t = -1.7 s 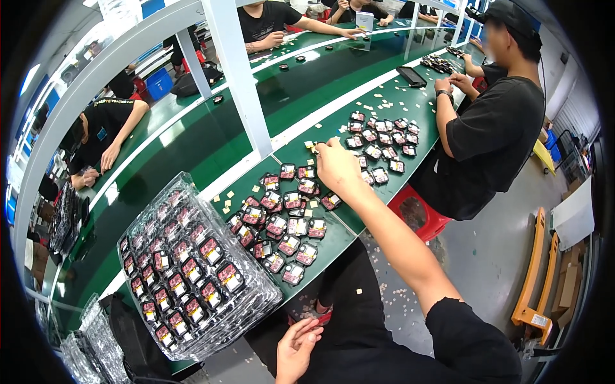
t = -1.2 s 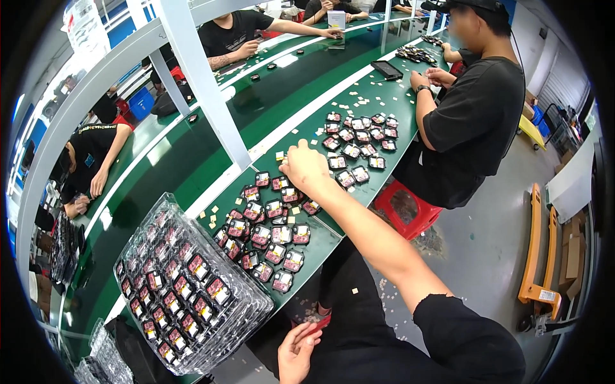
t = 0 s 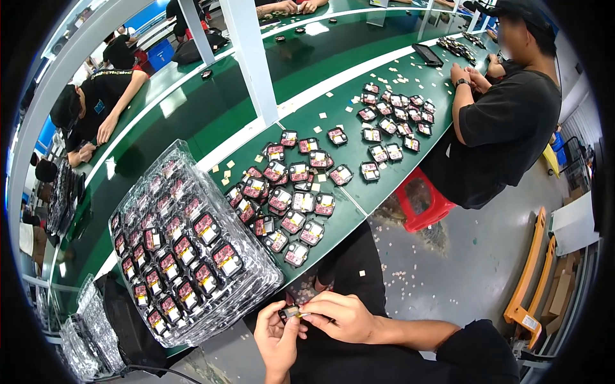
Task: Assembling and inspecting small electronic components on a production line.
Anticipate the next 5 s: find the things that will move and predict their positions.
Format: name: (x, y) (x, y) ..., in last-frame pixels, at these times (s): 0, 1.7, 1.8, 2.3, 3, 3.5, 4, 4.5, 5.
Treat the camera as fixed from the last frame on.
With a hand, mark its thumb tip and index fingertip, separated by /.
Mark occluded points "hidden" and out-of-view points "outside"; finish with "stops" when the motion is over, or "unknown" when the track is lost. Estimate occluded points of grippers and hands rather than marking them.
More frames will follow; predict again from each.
black watch case with red circuit board: (291, 312) (295, 318) (294, 316) (295, 319) stops
metal tweezers: (304, 313) (303, 312) (303, 311) (305, 310) (305, 311) (303, 313) (308, 310) (318, 314) (306, 313)
left hand: (294, 317)/(280, 300) (299, 320)/(294, 302) (298, 318)/(292, 299) (297, 320)/(293, 300) (296, 320)/(294, 303) stops
right hand: (308, 318)/(303, 307) (330, 308)/(324, 303) (330, 312)/(321, 307) (330, 307)/(318, 302) (328, 309)/(326, 305) (324, 310)/(323, 304) (328, 303)/(327, 300) (327, 305)/(328, 303) (326, 311)/(327, 307)

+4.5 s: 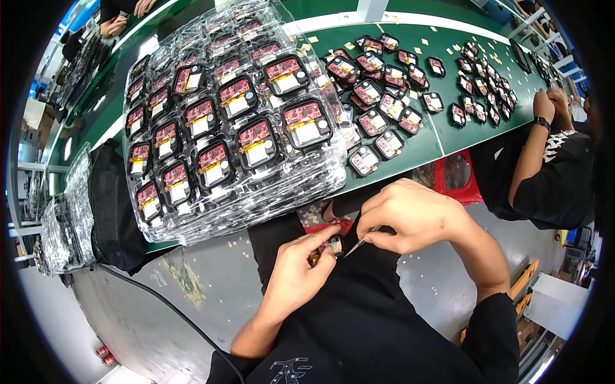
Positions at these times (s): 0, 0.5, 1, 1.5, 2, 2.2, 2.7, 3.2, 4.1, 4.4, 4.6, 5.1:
black watch case with red circuit board: (327, 248) (325, 246) (324, 246) (325, 241) (320, 240) (321, 239) (324, 240) (320, 236) (322, 237) (328, 239) (329, 234) (319, 228)
metal tweezers: (358, 244) (344, 238) (346, 242) (338, 240) (344, 242) (343, 232) (342, 235) (338, 232) (340, 236) (364, 246) (374, 214) (355, 235)
left hand: (328, 250)/(335, 227) (326, 248)/(333, 223) (328, 248)/(330, 224) (325, 246)/(326, 221) (322, 244)/(322, 222) (322, 245)/(321, 223) (324, 247)/(324, 223) (322, 244)/(321, 219) (323, 245)/(322, 221) (331, 247)/(331, 223) (319, 238)/(324, 216) (320, 237)/(309, 208)
right hand: (373, 237)/(375, 234) (368, 244)/(372, 238) (369, 237)/(374, 231) (364, 240)/(369, 235) (364, 237)/(368, 231) (362, 235)/(366, 228) (365, 241)/(369, 234) (365, 238)/(369, 233) (366, 241)/(368, 234) (386, 239)/(388, 233) (397, 224)/(392, 214) (337, 243)/(342, 237)

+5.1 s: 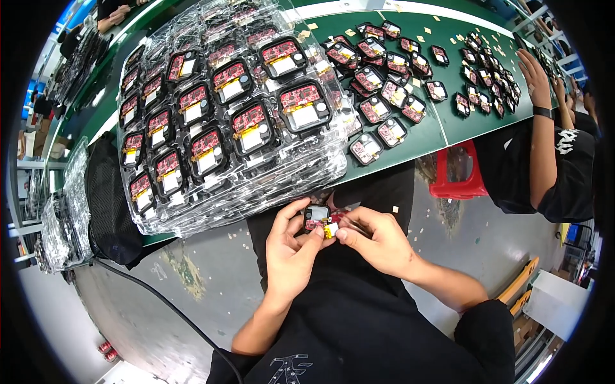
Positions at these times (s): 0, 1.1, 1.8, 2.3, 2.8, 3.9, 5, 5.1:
black watch case with red circuit board: (318, 219) (328, 230) (332, 225) (334, 223) (342, 236) (333, 232) (311, 260) (271, 255)
metal tweezers: (356, 227) (353, 233) (352, 230) (363, 218) (359, 231) (346, 222) (380, 196) (385, 179)
left hand: (319, 229)/(307, 198) (330, 231)/(327, 212) (334, 235)/(330, 204) (334, 234)/(329, 205) (340, 249)/(339, 216) (330, 251)/(325, 207) (314, 291)/(295, 237) (286, 289)/(244, 230)
right hand: (337, 235)/(342, 228) (351, 237)/(350, 227) (349, 229)/(346, 219) (345, 221)/(347, 210) (354, 234)/(349, 224) (358, 229)/(362, 218) (382, 202)/(388, 189) (387, 187)/(391, 175)

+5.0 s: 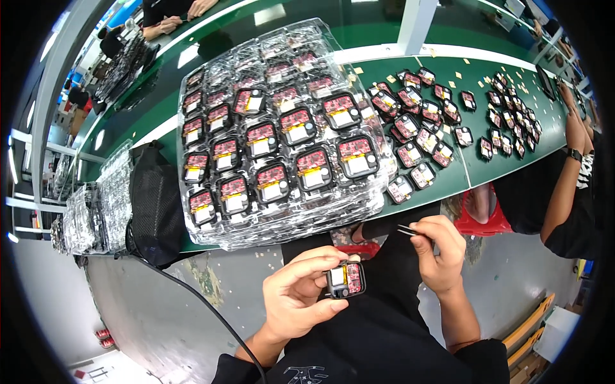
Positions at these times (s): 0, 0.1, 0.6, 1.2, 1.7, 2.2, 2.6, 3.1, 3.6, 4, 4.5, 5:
black watch case with red circuit board: (346, 279) (317, 271) (209, 92) (217, 85) stops
black watch case with red circuit board: (400, 189) (400, 189) (399, 191) (402, 202) (415, 248) (371, 276) (364, 261) (368, 264) (369, 263) (370, 262) (344, 276) (225, 91)
metal tweezers: (407, 230) (413, 216) (404, 207) (400, 213) (434, 258) (395, 277) (378, 255) (376, 255) (378, 255) (376, 255) (432, 194) (425, 195)
left hand: (344, 306)/(336, 259) (324, 300)/(300, 249) (222, 93)/(208, 83) (221, 91)/(207, 97) (355, 291)/(356, 272) (350, 285)/(363, 247) (346, 272)/(347, 238) (352, 275)/(352, 242) (356, 277)/(353, 242) (361, 280)/(354, 242) (334, 302)/(318, 249) (247, 96)/(233, 70)
right hand: (409, 236)/(414, 225) (414, 223)/(418, 213) (396, 212)/(405, 195) (396, 218)/(407, 198) (401, 266)/(421, 233) (379, 297)/(394, 258) (390, 263)/(394, 254) (386, 264)/(392, 254) (388, 261)/(392, 255) (385, 262)/(390, 255) (419, 200)/(427, 184) (415, 195)/(430, 185)

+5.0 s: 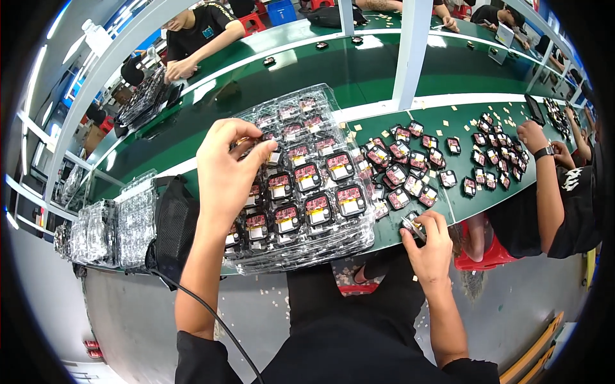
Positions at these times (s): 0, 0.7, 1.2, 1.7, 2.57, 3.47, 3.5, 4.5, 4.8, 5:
black watch case with red circuit board: (254, 144) (269, 153) (272, 129) stops
black watch case with red circuit board: (413, 225) (416, 239) (390, 295) (369, 279) (369, 279) (341, 260) (338, 249) (302, 145) stops
black watch case with red circuit board: (379, 209) (379, 209) (379, 209) (379, 209) (379, 209) (379, 209) (379, 209) (405, 241) (388, 276) (381, 272)
metal tweezers: (415, 230) (424, 251) (404, 308) (396, 282) (381, 276) (383, 224) (382, 224) (419, 268) (411, 305) (396, 295)
left hand: (270, 149)/(260, 127) (279, 159)/(273, 151) (368, 307)/(376, 268) (360, 295)/(362, 259) (368, 300)/(364, 261) (346, 284)/(326, 241) (343, 271)/(323, 230) (349, 211)/(346, 178) (383, 302)/(387, 251) (375, 300)/(376, 258)
right hand: (406, 231)/(419, 222) (406, 252)/(422, 236) (379, 317)/(400, 283) (384, 298)/(396, 272) (387, 281)/(391, 274) (386, 234)/(391, 218) (384, 233)/(389, 217) (393, 262)/(413, 249) (375, 308)/(403, 279) (372, 310)/(394, 272)

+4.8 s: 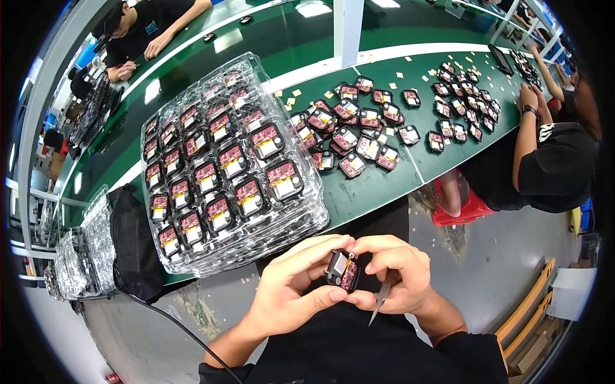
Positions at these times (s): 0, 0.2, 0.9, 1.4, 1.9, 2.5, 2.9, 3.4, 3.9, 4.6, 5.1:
black watch case with red circuit board: (342, 271) (334, 265) (325, 260) (322, 261) (324, 262) (329, 266) (319, 275) (249, 140) (257, 98) (255, 105) (255, 105)
black watch case with red circuit board: (352, 165) (352, 165) (352, 165) (352, 165) (352, 165) (352, 165) (352, 165) (361, 186) (360, 197) (346, 266) (338, 258)
metal tweezers: (382, 293) (364, 282) (339, 252) (338, 253) (339, 253) (341, 257) (363, 233) (359, 199) (364, 210) (378, 274) (353, 250)
left hand: (348, 295)/(343, 234) (339, 292)/(333, 241) (335, 282)/(320, 238) (335, 281)/(320, 239) (336, 281)/(322, 239) (340, 286)/(326, 242) (332, 298)/(311, 250) (257, 145)/(242, 140) (300, 122)/(261, 98) (344, 281)/(347, 239) (345, 286)/(334, 235)
right hand: (342, 299)/(368, 264) (340, 301)/(357, 256) (349, 256)/(356, 251) (347, 257)/(354, 250) (347, 259)/(354, 251) (347, 260)/(354, 254) (362, 234)/(367, 225) (350, 204)/(366, 192) (353, 210)/(368, 200) (348, 296)/(369, 252) (360, 257)/(364, 243)

